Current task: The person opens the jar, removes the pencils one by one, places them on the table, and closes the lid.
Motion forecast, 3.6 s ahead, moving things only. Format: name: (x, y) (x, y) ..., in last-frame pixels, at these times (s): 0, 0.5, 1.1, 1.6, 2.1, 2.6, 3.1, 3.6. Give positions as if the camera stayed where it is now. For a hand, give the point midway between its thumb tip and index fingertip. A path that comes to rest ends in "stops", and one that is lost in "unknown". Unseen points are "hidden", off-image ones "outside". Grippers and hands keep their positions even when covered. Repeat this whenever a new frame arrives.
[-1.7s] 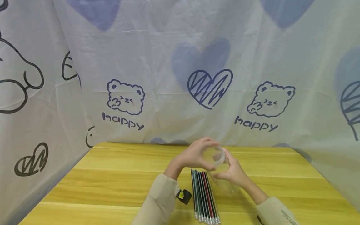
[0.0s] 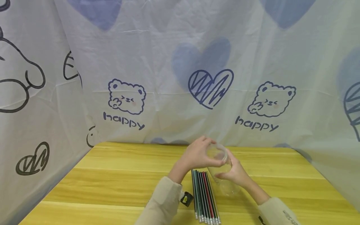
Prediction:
clear plastic lid: (215, 154) (215, 155) (216, 153) (216, 154) (215, 154) (216, 154) (219, 153) (222, 148)
right hand: (213, 158) (214, 158) (213, 157) (213, 157) (212, 158) (212, 159) (215, 156) (218, 151)

